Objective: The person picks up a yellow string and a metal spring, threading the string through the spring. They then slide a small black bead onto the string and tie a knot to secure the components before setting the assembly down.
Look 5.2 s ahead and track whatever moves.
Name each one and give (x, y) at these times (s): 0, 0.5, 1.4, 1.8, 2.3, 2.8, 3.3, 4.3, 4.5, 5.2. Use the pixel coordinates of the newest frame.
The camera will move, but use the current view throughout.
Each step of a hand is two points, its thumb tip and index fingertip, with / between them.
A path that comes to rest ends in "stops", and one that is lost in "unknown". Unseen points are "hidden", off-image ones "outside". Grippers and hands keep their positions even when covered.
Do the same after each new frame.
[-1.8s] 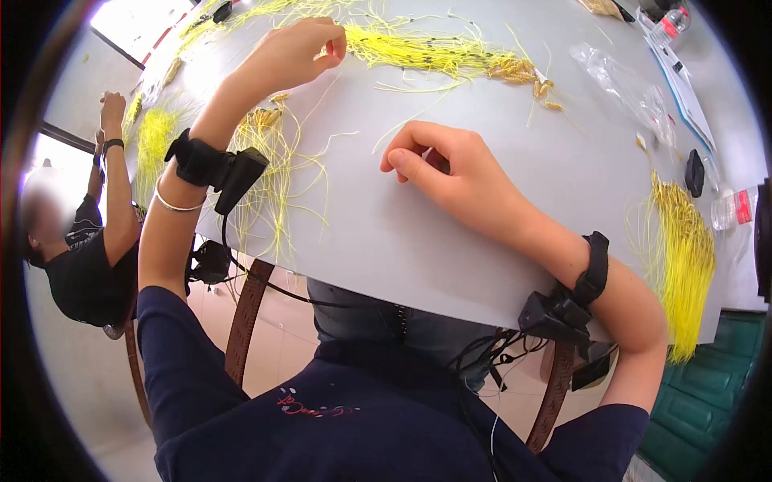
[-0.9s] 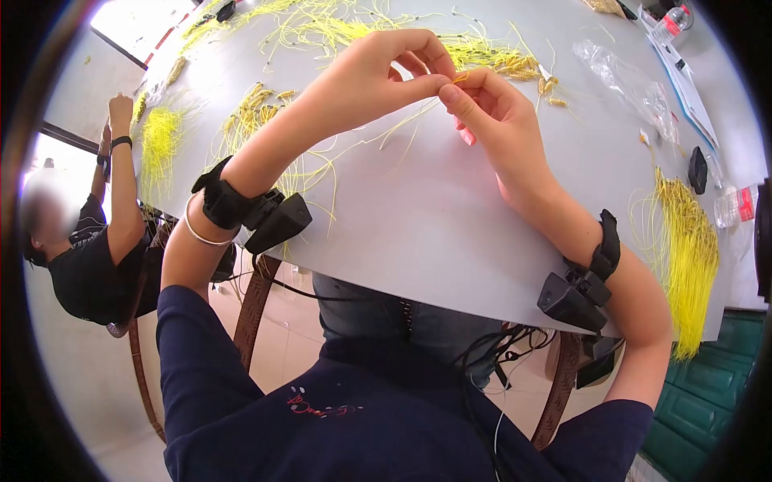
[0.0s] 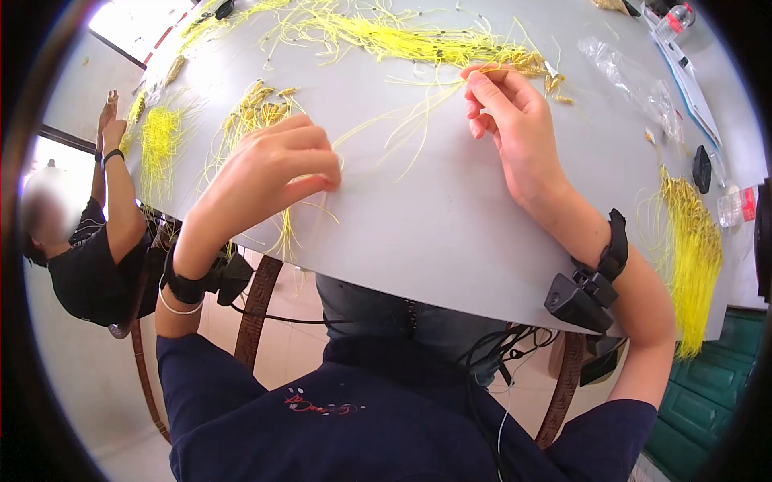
gold metal spring: hidden hidden (536, 74) (524, 86) (495, 95) (491, 110) (495, 122) (491, 156) (498, 153) (487, 91)
yellow string with black bead: (425, 114) (580, 120) (585, 180) (586, 195) (565, 201) (565, 207) (565, 213) (559, 221) (547, 226) (508, 101)
yellow string with black bead: (380, 118) (393, 143) (486, 132) stops
left hand: (325, 185)/(322, 184) (275, 181)/(279, 177) (524, 72)/(518, 67) (510, 82)/(509, 71) (494, 94)/(493, 93) (489, 125)/(479, 117) (494, 138)/(485, 126) (487, 125)/(481, 123) (494, 128)/(482, 126) (448, 57)/(473, 65)
right hand: (474, 77)/(461, 78) (555, 51)/(541, 41) (563, 93)/(553, 86) (563, 93)/(556, 87) (523, 107)/(514, 107) unknown

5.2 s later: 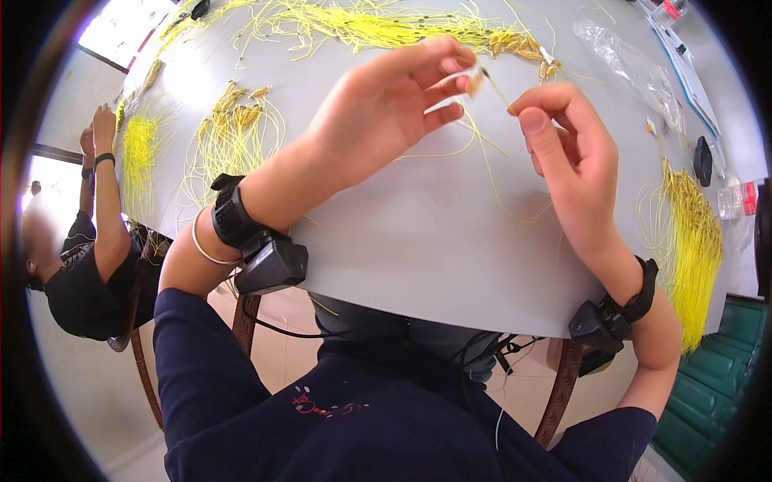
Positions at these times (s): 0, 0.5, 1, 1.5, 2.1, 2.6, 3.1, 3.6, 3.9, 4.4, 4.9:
gold metal spring: (475, 83) hidden hidden hidden hidden hidden hidden hidden hidden hidden (472, 210)
yellow string with black bead: (501, 94) (509, 135) (508, 138) (446, 110) (557, 134) (564, 134) (430, 142) (457, 141) (538, 123) (546, 152) (569, 154)
left hand: (428, 45)/(459, 53) (479, 99)/(497, 71) (494, 145)/(500, 141) (502, 132)/(494, 125) (510, 175)/(518, 154) (500, 190)/(509, 172) (483, 175)/(477, 174) (502, 182)/(476, 169) (488, 148)/(467, 134) (459, 211)/(494, 184) (456, 221)/(486, 191)
right hand: (528, 111)/(521, 113) (507, 182)/(515, 175) (565, 113)/(555, 105) (510, 141)/(509, 134) (621, 92)/(583, 83) (627, 92)/(593, 79) (506, 161)/(497, 150) (525, 166)/(509, 162) (605, 99)/(574, 95) (633, 82)/(623, 76) (652, 81)/(638, 70)

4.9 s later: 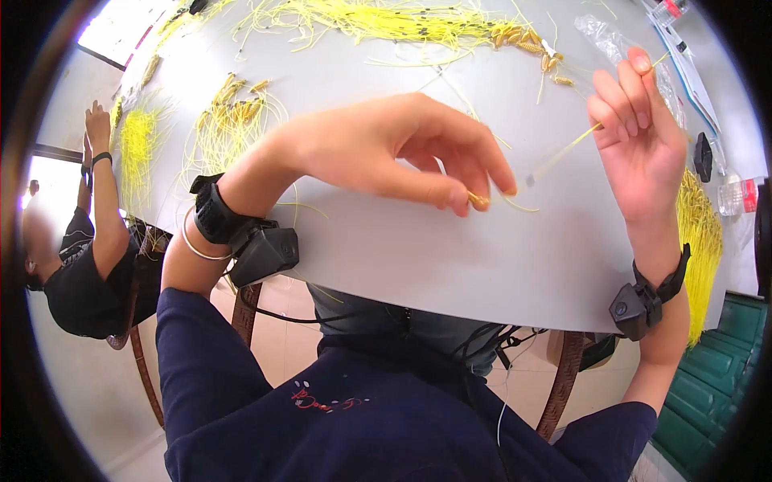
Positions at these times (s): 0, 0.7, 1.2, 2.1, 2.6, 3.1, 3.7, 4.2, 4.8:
gold metal spring: (478, 199) hidden hidden (498, 150) (481, 329) (390, 388) (481, 92) (450, 55) (461, 68)
yellow string with black bead: (574, 143) (553, 156) (516, 133) (521, 147) (500, 192) (467, 228) (488, 137) (453, 107) (464, 112)
yellow string with black bead: (511, 204) (511, 204) (511, 204) (511, 204) (511, 204) (460, 110) (519, 136) (501, 160) (480, 160)
left hand: (462, 209)/(491, 180) (497, 183)/(485, 201) (474, 133)/(493, 121) (479, 151)/(486, 143) (461, 324)/(491, 317) (377, 388)/(382, 361) (468, 110)/(449, 101) (449, 58)/(439, 80) (460, 76)/(442, 94)
right hand: (655, 73)/(642, 62) (648, 88)/(627, 71) (572, 92)/(563, 88) (514, 142)/(512, 138) (507, 151)/(509, 144) (453, 75)/(455, 67) (486, 50)/(494, 52) (498, 74)/(509, 76) (498, 69)/(501, 66)

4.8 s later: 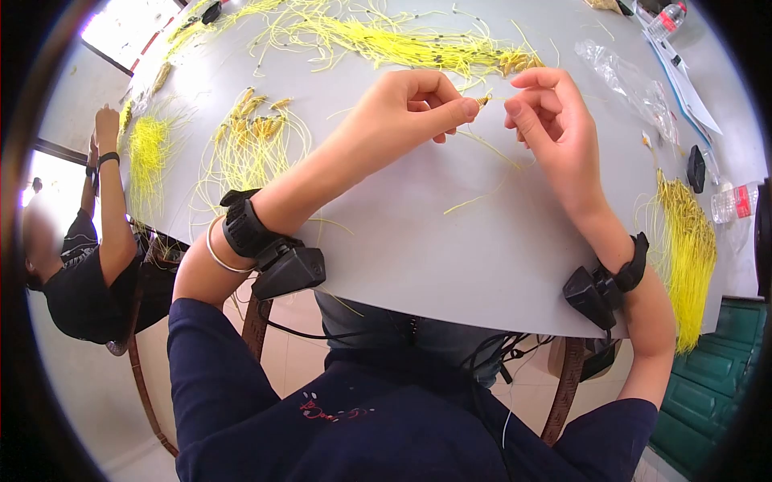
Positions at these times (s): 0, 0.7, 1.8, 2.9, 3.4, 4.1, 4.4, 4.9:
gold metal spring: (481, 101) (479, 95) (490, 109) (471, 145) (481, 148) (493, 125) (491, 151) (487, 139)
yellow string with black bead: (482, 141) (481, 141) (493, 149) (491, 188) (506, 191) (518, 182) (523, 191) (520, 190)
yellow string with black bead: (497, 184) (499, 189) (479, 190) (482, 211) (522, 210) (531, 208) (539, 207) (536, 212)
left hand: (481, 109)/(462, 123) (477, 106)/(463, 116) (487, 121)/(467, 129) (472, 113)/(464, 108) (480, 112)/(469, 112) (489, 129)/(480, 131) (489, 137)/(459, 160) (446, 78)/(454, 101)
right hand: (513, 103)/(514, 99) (510, 108)/(510, 110) (510, 108)/(509, 101) (479, 140)/(476, 134) (487, 127)/(480, 136) (496, 116)/(489, 124) (504, 110)/(497, 117) (502, 117)/(495, 118)

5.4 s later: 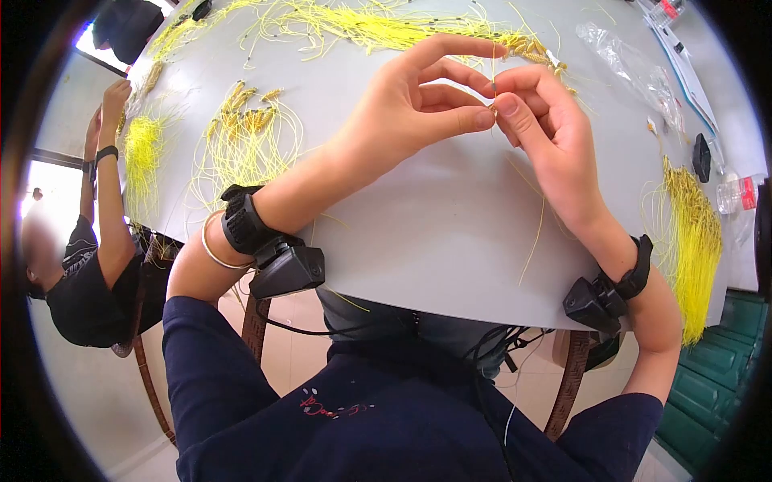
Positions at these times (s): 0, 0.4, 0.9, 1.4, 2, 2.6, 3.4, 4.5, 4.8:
gold metal spring: (493, 111) (470, 92) (474, 81) (489, 104) (495, 116) (471, 129) (460, 137) (453, 129) (460, 153)
yellow string with black bead: (522, 176) (523, 171) (523, 169) (523, 172) hidden hidden (489, 189) (374, 227) (386, 234)
yellow string with black bead: (543, 202) (538, 198) (537, 196) (558, 215) (477, 108) (509, 104) (493, 121) (525, 90) (506, 95)
left hand: (498, 124)/(498, 55) (482, 107)/(489, 47) (478, 96)/(485, 54) (485, 107)/(501, 86) (424, 40)/(450, 73) (494, 114)/(501, 65) (478, 111)/(480, 115) (479, 106)/(484, 96) (493, 133)/(499, 114)
right hand: (499, 96)/(495, 94) (496, 101)/(495, 76) (491, 103)/(487, 88) (506, 111)/(512, 117) (511, 119)/(517, 122) (522, 92)/(530, 98) (533, 80)/(497, 89) (596, 68)/(568, 68) (574, 68)/(551, 76)

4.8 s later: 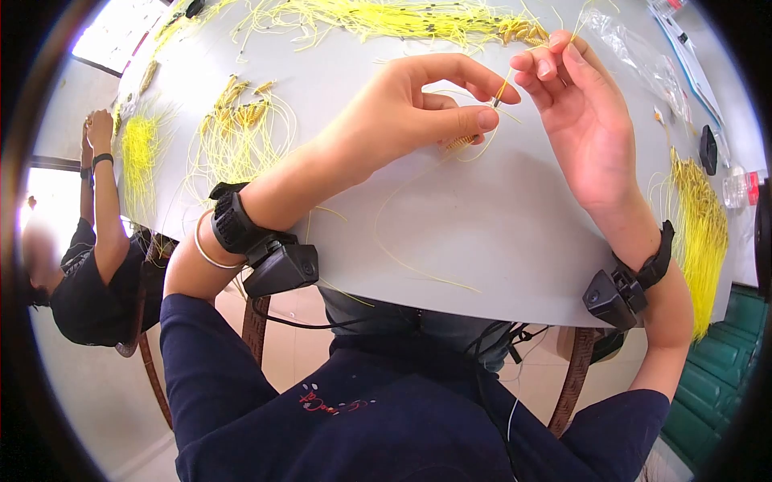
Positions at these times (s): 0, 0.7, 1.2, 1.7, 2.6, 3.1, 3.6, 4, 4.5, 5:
gold metal spring: (458, 141) (455, 135) (465, 125) (446, 217) hidden hidden hidden (488, 98) (493, 80) hidden
yellow string with black bead: (380, 229) (384, 233) (391, 229) (427, 255) (443, 240) (419, 194) (406, 193) (419, 218) (424, 212) (409, 181)
yellow string with black bead: (507, 78) (462, 116) (537, 74) (536, 126) (570, 94) (542, 92) (518, 86) (514, 89) (518, 100) (547, 178)
left hand: (493, 119)/(500, 100) (478, 110)/(464, 115) (490, 96)/(476, 93) (486, 223)/(513, 158) (521, 134)/(525, 156) (484, 102)/(490, 81) (490, 87)/(480, 91) (480, 91)/(474, 85) (482, 71)/(478, 84) (503, 96)/(494, 103)
right hand: (579, 50)/(555, 58) (499, 101)/(482, 99) (590, 52)/(559, 53) (588, 50)/(579, 49) (674, 9)/(660, 9) (612, 11)/(583, 3) (509, 101)/(505, 92) (514, 96)/(511, 90) (553, 71)/(543, 39) (512, 94)/(524, 90)

